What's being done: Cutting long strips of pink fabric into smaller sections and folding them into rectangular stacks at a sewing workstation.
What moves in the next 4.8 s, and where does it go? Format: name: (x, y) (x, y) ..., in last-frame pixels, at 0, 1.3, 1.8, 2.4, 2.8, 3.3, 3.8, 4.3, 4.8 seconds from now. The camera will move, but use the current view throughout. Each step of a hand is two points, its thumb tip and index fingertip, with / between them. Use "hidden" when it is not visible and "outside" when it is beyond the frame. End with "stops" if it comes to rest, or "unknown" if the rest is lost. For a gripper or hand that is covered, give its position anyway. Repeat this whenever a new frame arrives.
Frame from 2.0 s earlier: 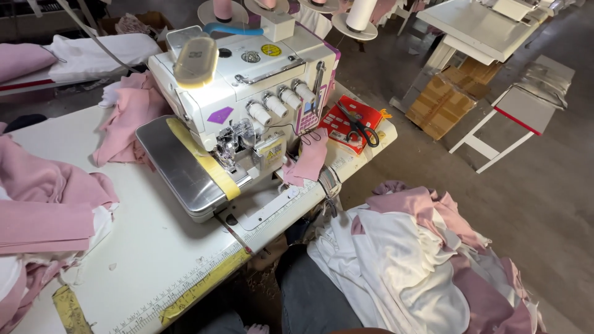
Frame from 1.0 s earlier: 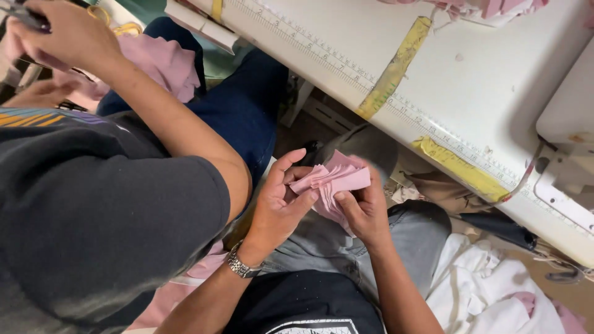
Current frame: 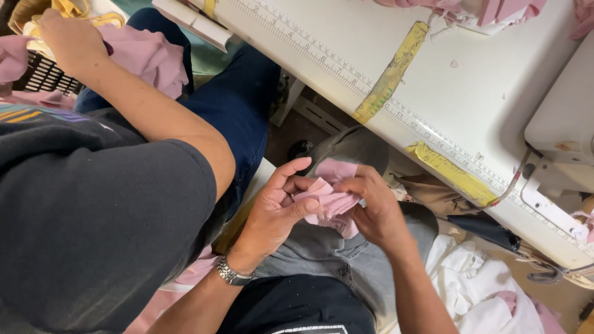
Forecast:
stack of pink fabric strips: (329, 197) (408, 232) (434, 242) (441, 241) (434, 239) (437, 242) (431, 240) (434, 240) (431, 230)
left hand: (316, 201)/(304, 159) (403, 242)/(405, 229) (427, 249)/(429, 239) (437, 245)/(435, 241) (429, 237)/(429, 233) (435, 245)/(440, 236) (424, 228)/(431, 232) (417, 227)/(418, 224) (425, 248)/(429, 231)
right hand: (335, 205)/(338, 187) (416, 245)/(435, 231) (439, 257)/(444, 255) (453, 255)/(452, 250) (448, 256)/(447, 253) (442, 255)/(443, 229) (442, 258)/(448, 243) (456, 278)/(450, 264) (442, 247)/(444, 240)

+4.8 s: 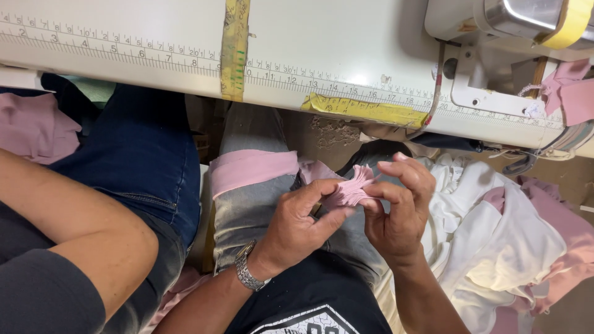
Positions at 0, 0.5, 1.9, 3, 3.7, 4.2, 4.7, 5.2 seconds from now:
stack of pink fabric strips: (351, 189) (361, 191) (343, 202) (335, 194) (336, 191) (336, 193) (341, 197) (343, 200)
left hand: (349, 212)/(348, 191) (345, 208)/(351, 185) (333, 213)/(341, 187) (321, 201)/(326, 187) (320, 204)/(329, 186) (325, 201)/(329, 188) (329, 204)/(337, 191) (327, 196)/(336, 191)
right hand: (365, 204)/(372, 191) (361, 201)/(357, 185) (336, 205)/(339, 190) (338, 192)/(334, 182) (339, 189)/(334, 177) (341, 192)/(337, 183) (341, 192)/(340, 186) (344, 197)/(343, 187)

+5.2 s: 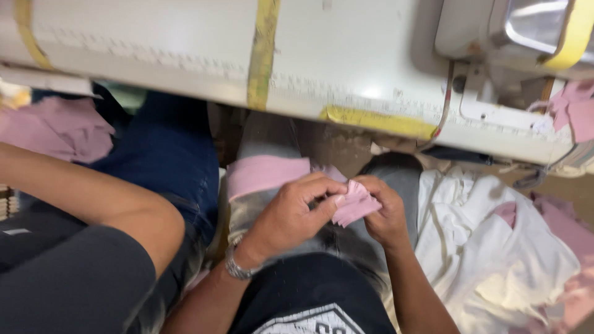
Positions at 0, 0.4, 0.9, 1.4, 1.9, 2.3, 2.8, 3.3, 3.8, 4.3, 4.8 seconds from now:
stack of pink fabric strips: (355, 203) (394, 126) (382, 100) (372, 103) stops
left hand: (339, 198)/(348, 194) outside unknown
right hand: (355, 202)/(354, 192) (410, 124)/(407, 112) (395, 97)/(390, 84) (390, 99)/(381, 89) (384, 104)/(376, 92) stops

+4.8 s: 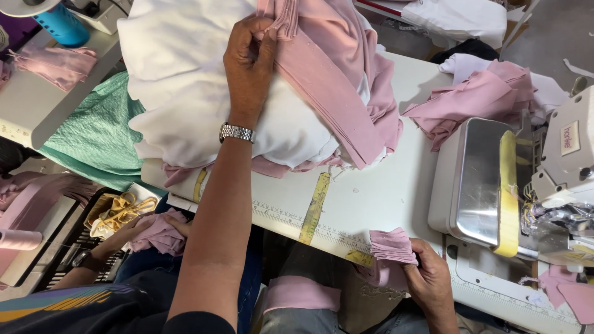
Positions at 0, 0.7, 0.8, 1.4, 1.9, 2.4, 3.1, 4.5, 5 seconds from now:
stack of pink fabric strips: (391, 253) (393, 255) (393, 255) (392, 257) (392, 259) (392, 255) (397, 254) (407, 323) (400, 317)
left hand: (270, 31)/(272, 24) (262, 31)/(279, 24) (277, 38)/(283, 22) (280, 35)/(280, 25) (282, 33)/(280, 24) (264, 31)/(264, 12) unknown
right hand: (401, 254)/(398, 246) (405, 258)/(400, 249) (405, 257)/(400, 249) (403, 259)/(398, 251) (403, 260)/(398, 250) (404, 256)/(399, 246) (411, 259)/(405, 249) (404, 324)/(408, 315) (403, 324)/(423, 311)

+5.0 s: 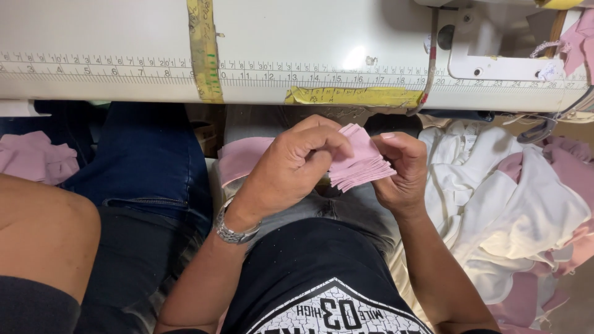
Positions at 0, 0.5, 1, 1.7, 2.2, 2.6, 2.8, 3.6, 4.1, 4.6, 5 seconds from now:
stack of pink fabric strips: (359, 161) (346, 146) (314, 127) (310, 125) (316, 126) (370, 149) (482, 64) (254, 35) (230, 48) (199, 50) (198, 60)
left hand: (336, 150)/(353, 152) (343, 164)/(346, 142) (310, 138)/(312, 126) (308, 141)/(308, 122) (306, 135)/(310, 121) (361, 174)/(383, 127) unknown
right hand: (364, 162)/(388, 140) (347, 156)/(370, 126) (319, 134)/(339, 102) (317, 130)/(329, 102) (318, 136)/(330, 105) (348, 158)/(362, 111) (330, 156)/(325, 124) (495, 38)/(509, 17) (401, 88)/(413, 65) (398, 60)/(398, 46) (394, 69)/(399, 57)

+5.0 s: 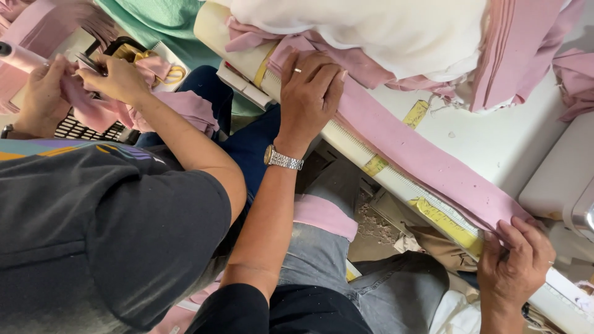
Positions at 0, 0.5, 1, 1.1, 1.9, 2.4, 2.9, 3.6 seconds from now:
stack of pink fabric strips: (404, 148) (411, 145) (399, 131) stops
black-handled scissors: hidden hidden hidden hidden outside outside outside (477, 279)
left hand: (342, 68)/(340, 74) (382, 100)/(381, 96) (389, 105)/(391, 106) (391, 105)/(392, 106) unknown
right hand: (497, 228)/(504, 224) (498, 225)/(501, 220) (486, 200)/(495, 189) (489, 198)/(498, 188) outside outside unknown

